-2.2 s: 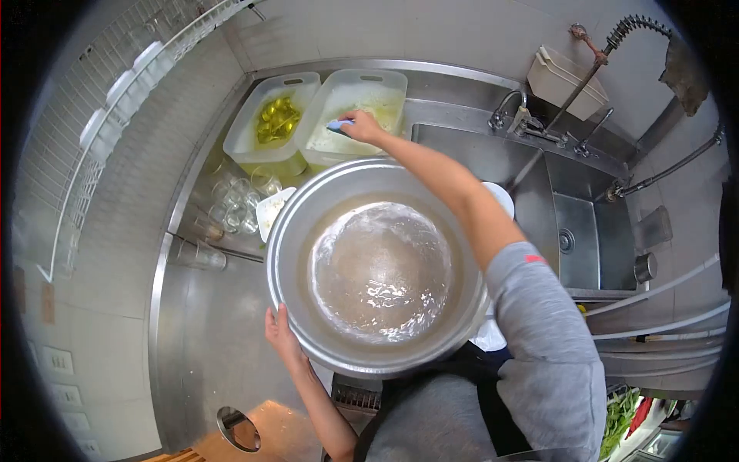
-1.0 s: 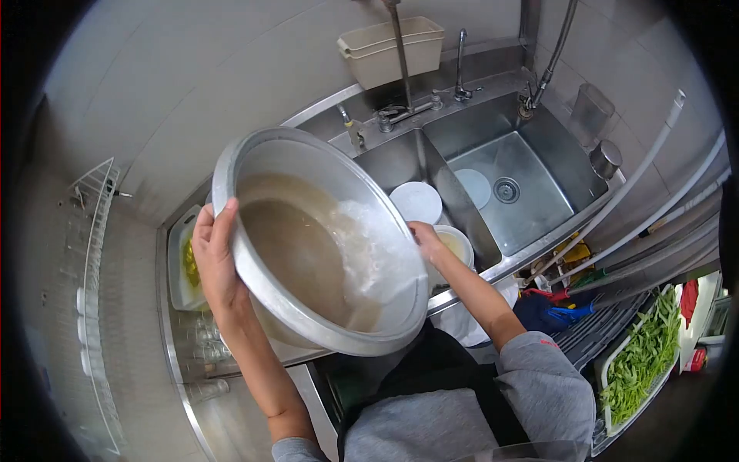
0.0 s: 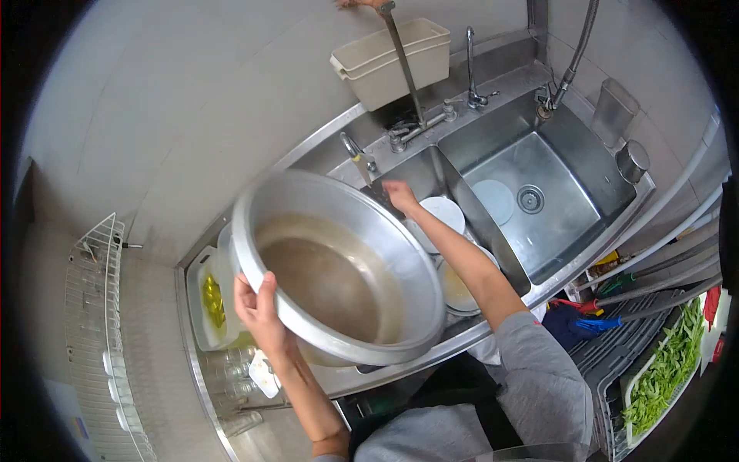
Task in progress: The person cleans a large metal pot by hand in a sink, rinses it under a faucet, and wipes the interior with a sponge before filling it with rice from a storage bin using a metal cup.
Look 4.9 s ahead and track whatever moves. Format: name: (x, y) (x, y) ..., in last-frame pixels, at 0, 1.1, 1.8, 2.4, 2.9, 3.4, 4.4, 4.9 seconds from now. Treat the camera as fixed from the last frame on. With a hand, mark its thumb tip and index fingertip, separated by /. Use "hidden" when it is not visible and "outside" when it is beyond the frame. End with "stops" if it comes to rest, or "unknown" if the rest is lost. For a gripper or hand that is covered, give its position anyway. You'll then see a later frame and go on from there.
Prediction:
large metal pot: (337, 268) (372, 257) (358, 254) (356, 261) (384, 259) (362, 242) (366, 241) (355, 280)
left hand: (273, 274)/(266, 279) (319, 262)/(312, 263) (314, 262)/(309, 267) (305, 271)/(302, 275) (312, 264)/(311, 257) (319, 248)/(316, 251) (320, 248)/(316, 256) (259, 298)/(269, 292)
right hand: (383, 193)/(378, 188) (368, 242)/(372, 240) (401, 270)/(404, 267) (412, 282)/(402, 273) (329, 282)/(326, 281) (381, 303)/(384, 300) (367, 170)/(358, 163) (441, 211)/(441, 212)

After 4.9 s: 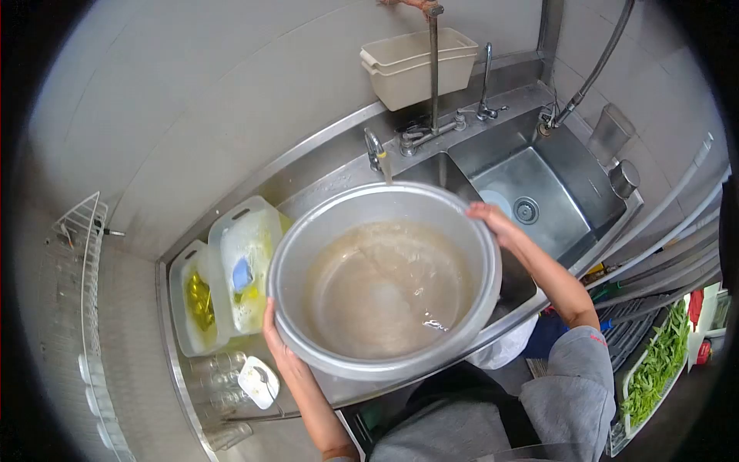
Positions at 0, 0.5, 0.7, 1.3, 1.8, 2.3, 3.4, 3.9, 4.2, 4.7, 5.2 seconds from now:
large metal pot: (385, 281) (436, 310) (413, 319) (340, 305) (349, 309) (397, 290) (431, 249) (480, 322) (547, 346) (610, 365) hidden
metal cup: (624, 178) (624, 178) (624, 178) (624, 178) (624, 178) (624, 178) (624, 178) (610, 199) (595, 220) hidden hidden
left hand: (275, 300)/(284, 293) (336, 320)/(337, 312) (297, 317)/(293, 302) (249, 291)/(241, 278) (301, 307)/(290, 300) (485, 384)/(484, 378) (306, 230)/(274, 201) (488, 202)/(453, 169) (614, 214)/(601, 182) (679, 321)/(685, 294) unknown
right hand: (466, 214)/(464, 215) (543, 268)/(540, 243) (530, 273)/(528, 260) (429, 294)/(423, 291) (412, 314)/(408, 307) (425, 295)/(417, 290) (610, 194)/(607, 190) (616, 194)/(613, 188) (602, 236)/(600, 234) unknown

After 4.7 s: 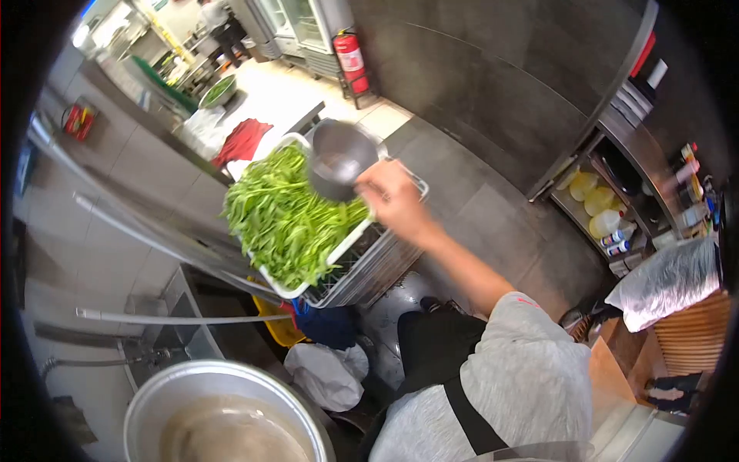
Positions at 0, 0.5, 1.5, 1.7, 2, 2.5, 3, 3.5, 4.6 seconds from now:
large metal pot: (226, 422) (245, 227) (345, 34) (326, 27) (289, 30) (242, 42) (209, 65) (180, 90) (124, 171)
metal cup: (342, 161) (543, 153) hidden hidden hidden hidden hidden hidden (140, 170)
left hand: (156, 436)/(147, 435) (115, 324)/(95, 327) (327, 9)/(329, 12) (308, 7)/(310, 10) (276, 12)/(278, 15) (231, 28)/(232, 30) (199, 52)/(200, 52) (168, 80)/(170, 79) (111, 160)/(112, 158)
right hand: (364, 191)/(365, 185) (539, 152)/(540, 150) (452, 74)/(455, 75) (402, 49)/(404, 50) (343, 37)/(345, 38) (319, 38)/(322, 38) (266, 51)/(268, 51) (232, 73)/(234, 72) (140, 168)/(141, 167)

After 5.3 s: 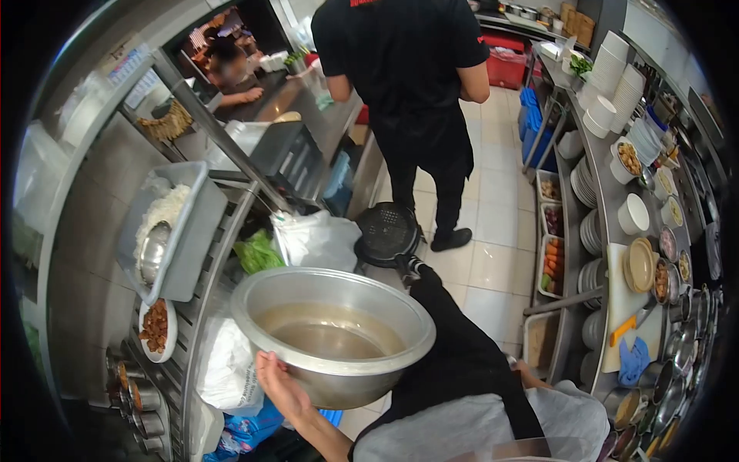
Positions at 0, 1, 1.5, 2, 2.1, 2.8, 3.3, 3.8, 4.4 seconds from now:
large metal pot: (333, 335) (402, 299) (371, 295) stops
metal cup: hidden hidden (417, 235) (427, 262) (440, 264) (418, 348) (460, 362) (461, 365) (442, 351)
blue plastic bin lid: (329, 417) (329, 417) (329, 417) (329, 417) (329, 417) (332, 383) (315, 377) (322, 381) (328, 382)
left hand: (271, 356)/(274, 358) (373, 336)/(363, 334) (357, 345)/(352, 343) (334, 370)/(333, 369) (316, 400)/(317, 406) (311, 425)/(319, 425) (312, 402)/(305, 406) (346, 346)/(333, 337) (318, 393)/(340, 400)
right hand: (506, 366)/(510, 365) (463, 267)/(463, 266) (412, 256)/(416, 247) (426, 253)/(426, 252) (440, 263)/(444, 258) (421, 346)/(428, 341) (461, 362)/(464, 359) (465, 370)/(468, 369) (453, 352)/(455, 353)

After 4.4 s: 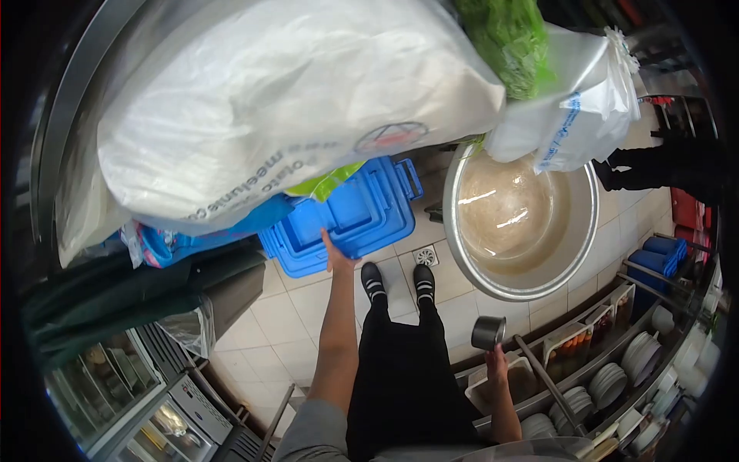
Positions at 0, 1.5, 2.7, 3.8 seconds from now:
metal cup: (488, 333) (347, 194) (471, 253) (361, 224)
blue plastic bin lid: (339, 217) (300, 378) (314, 361) (310, 351)
left hand: (324, 233)/(333, 255) (299, 416)/(310, 397) (309, 406)/(327, 386) (299, 397)/(319, 381)
right hand: (497, 347)/(496, 350) (348, 208)/(354, 185) (488, 277)/(479, 249) (373, 238)/(401, 208)

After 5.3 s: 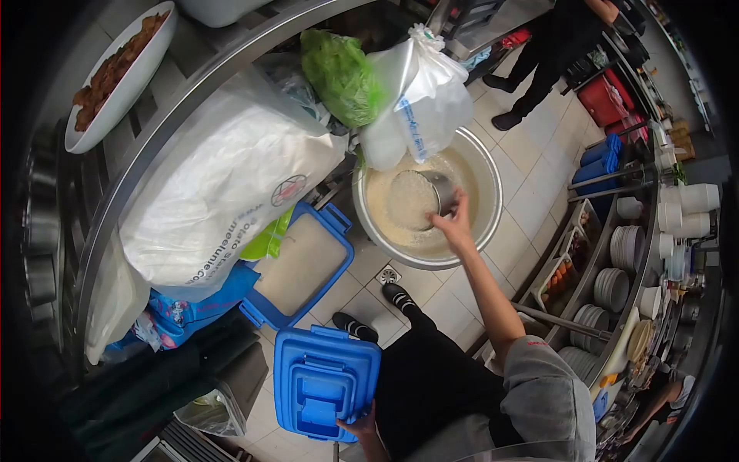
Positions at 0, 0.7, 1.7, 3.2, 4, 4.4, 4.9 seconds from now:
metal cup: (420, 199) (453, 186) (284, 298) (432, 185) (298, 250) (283, 297) (294, 282)
blue plastic bin lid: (326, 383) (330, 376) (306, 395) (327, 373) (303, 389) (298, 397) (306, 394)
left hand: (333, 419)/(346, 401) (335, 413)/(350, 398) (320, 427)/(326, 411) (334, 412)/(347, 398) (315, 423)/(322, 408) (311, 428)/(317, 410) (320, 427)/(326, 409)
right hand: (431, 214)/(449, 186) (451, 201)/(473, 177) (289, 291)/(293, 277) (442, 208)/(443, 175) (300, 263)/(298, 242) (284, 290)/(289, 276) (306, 279)/(303, 276)

